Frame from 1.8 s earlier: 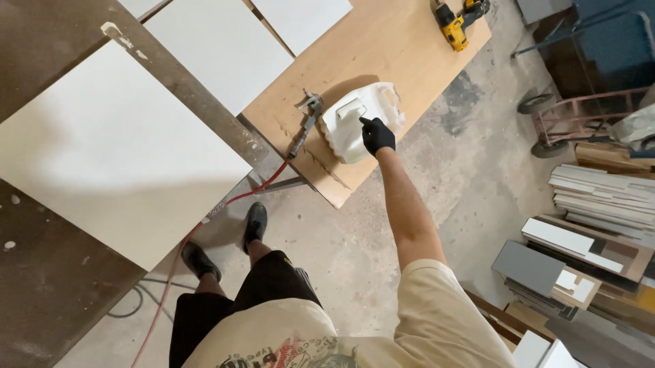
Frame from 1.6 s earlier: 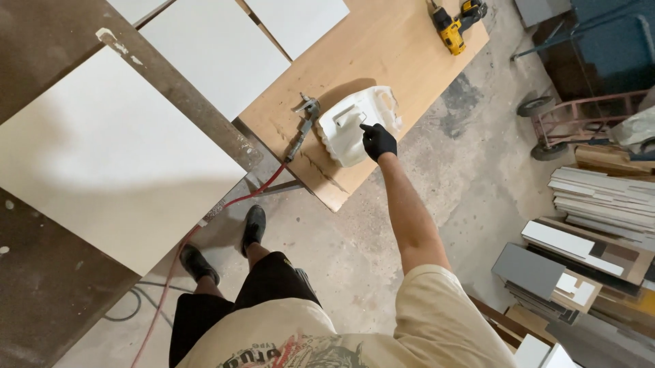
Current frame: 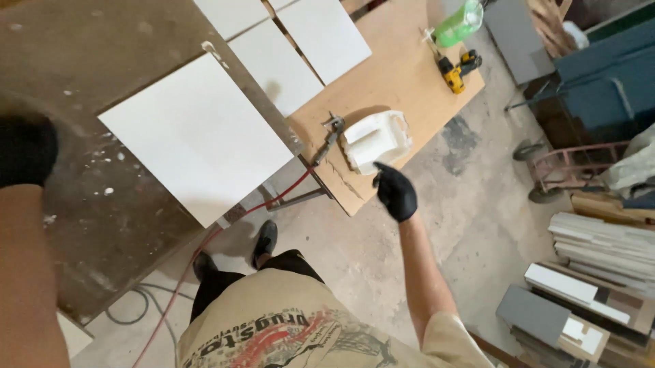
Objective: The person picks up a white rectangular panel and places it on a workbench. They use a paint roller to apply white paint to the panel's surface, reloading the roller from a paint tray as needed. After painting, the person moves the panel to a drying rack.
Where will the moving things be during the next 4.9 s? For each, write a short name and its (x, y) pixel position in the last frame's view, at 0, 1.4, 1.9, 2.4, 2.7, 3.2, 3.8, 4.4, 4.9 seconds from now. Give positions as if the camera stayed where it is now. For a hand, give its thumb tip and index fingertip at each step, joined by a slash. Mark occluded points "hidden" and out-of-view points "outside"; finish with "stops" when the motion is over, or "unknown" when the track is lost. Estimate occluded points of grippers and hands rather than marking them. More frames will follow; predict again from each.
small white paint roller: (365, 146) (212, 146) (244, 164) (263, 170) (200, 78) (211, 76) (218, 69) (212, 72) (225, 73)
left hand: (42, 119)/(25, 141) (53, 119)/(47, 145) (48, 122)/(45, 148) (42, 121)/(43, 147) (47, 122)/(45, 145) (45, 123)/(47, 147) (43, 124)/(42, 153) stops
right hand: (382, 175)/(374, 165) (232, 174)/(229, 157) (264, 191)/(258, 173) (280, 195)/(277, 179) (225, 115)/(221, 98) (234, 112)/(232, 97) (246, 106)/(242, 94) (240, 106)/(241, 98) (249, 106)/(243, 92)

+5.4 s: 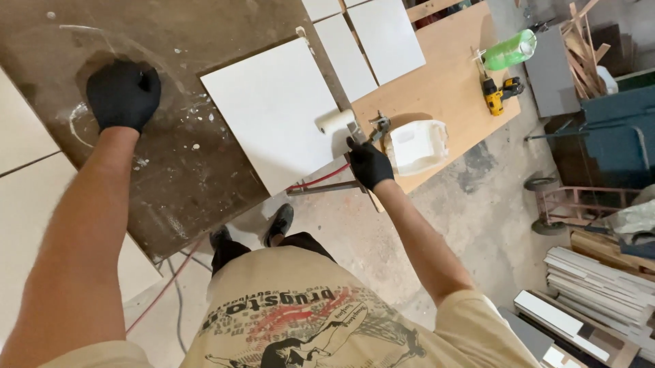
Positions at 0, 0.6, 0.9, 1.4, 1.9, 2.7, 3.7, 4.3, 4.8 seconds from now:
small white paint roller: (337, 122) (340, 139) (348, 135) (315, 164) (353, 149) (268, 162) (317, 144) (328, 136) (341, 125)
left hand: (148, 66)/(139, 96) (150, 66)/(139, 93) (150, 68)/(139, 94) (154, 68)/(142, 89) (152, 73)/(148, 84) (242, 189)/(244, 176) (291, 163)/(301, 152) (303, 151)/(312, 141) (314, 142)/(323, 134)
right hand: (353, 153)/(346, 139) (370, 133)/(357, 134) (370, 133)/(364, 129) (348, 147)/(339, 152) (369, 183)/(364, 171) (303, 256)/(307, 243) (330, 304)/(327, 304) (333, 304)/(330, 305) (333, 295)/(330, 295)

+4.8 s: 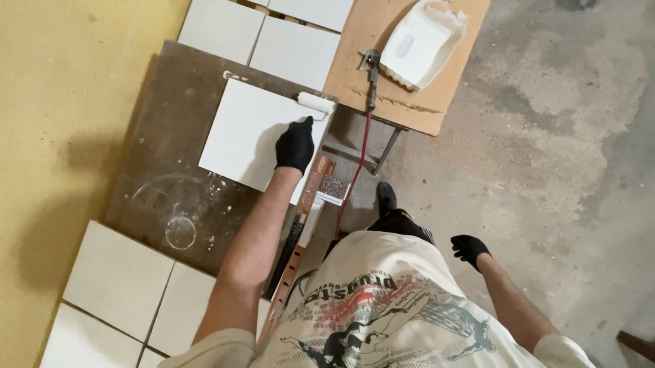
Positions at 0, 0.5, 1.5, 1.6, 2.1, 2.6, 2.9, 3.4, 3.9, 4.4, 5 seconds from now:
small white paint roller: (315, 103) (253, 182) (287, 137) (269, 162) (292, 131) (235, 170) (255, 135) (261, 125) (262, 122) (202, 172) (207, 157)
left hand: (306, 135)/(310, 122) (237, 207)/(244, 196) (271, 164)/(280, 154) (251, 188)/(261, 177) (273, 154)/(281, 145) (222, 192)/(229, 186) (242, 161)/(247, 152) (246, 150)/(254, 142) (247, 144)/(252, 141) (187, 192)/(195, 181) (193, 174)/(199, 168)
right hand: (452, 238)/(453, 239) (450, 227)/(451, 227) (448, 230)/(451, 230) (450, 228)/(452, 228) (453, 227)/(456, 228) (448, 219)/(449, 221) (448, 226)/(450, 226) (446, 219)/(446, 220) (451, 222)/(451, 222) (449, 217)/(450, 220) (455, 220)/(457, 221)

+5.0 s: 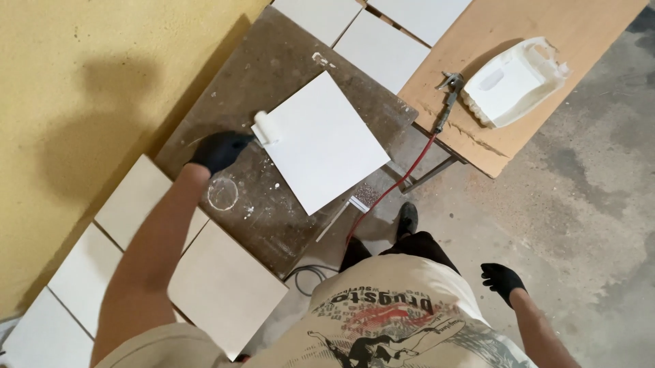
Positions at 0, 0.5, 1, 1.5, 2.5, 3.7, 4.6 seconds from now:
small white paint roller: (267, 128) (314, 92) (328, 77) (374, 140) (376, 151) (317, 192) (356, 81)
left hand: (249, 140)/(255, 136) (292, 105)/(299, 102) (307, 89)/(314, 86) (359, 174)/(362, 166) (254, 164)/(258, 168) (249, 165)/(255, 168) (281, 155)/(285, 162)
right hand: (482, 265)/(483, 267) (486, 269)/(484, 272) (487, 272)/(485, 273) (397, 200)/(396, 188) (393, 182)/(388, 166) (337, 226)/(328, 200) (359, 121)/(360, 108)

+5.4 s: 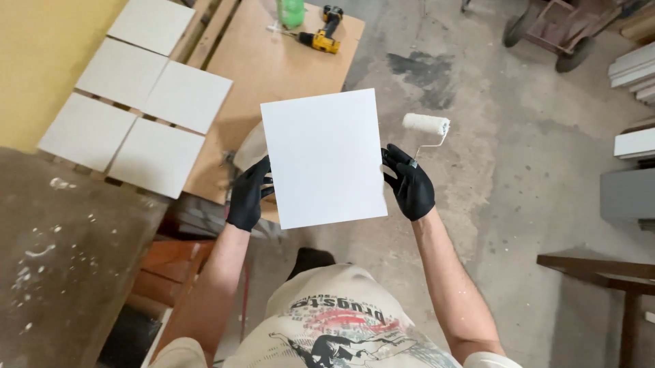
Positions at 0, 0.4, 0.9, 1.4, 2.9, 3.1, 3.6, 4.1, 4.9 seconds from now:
small white paint roller: (426, 125) (516, 29) outside outside outside outside outside outside outside
white rectangular panel: (324, 158) (416, 65) outside outside outside outside outside outside (170, 6)
left hand: (270, 161)/(274, 165) (373, 58)/(371, 68) outside outside outside/(181, 7) outside/(176, 11) outside/(172, 1) outside outside
right hand: (397, 167)/(389, 145) (488, 67)/(477, 52) outside outside outside outside outside outside outside

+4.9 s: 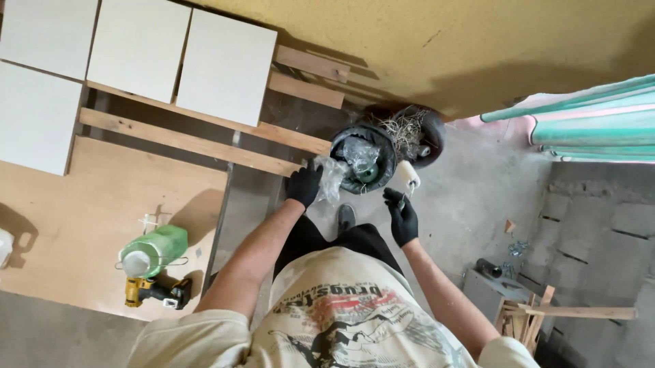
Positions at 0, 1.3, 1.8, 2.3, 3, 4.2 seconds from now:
small white paint roller: (408, 175) (184, 352) outside outside outside outside
left hand: (323, 187)/(319, 173) outside outside unknown
right hand: (390, 203)/(389, 192) (206, 367)/(209, 358) outside outside outside outside

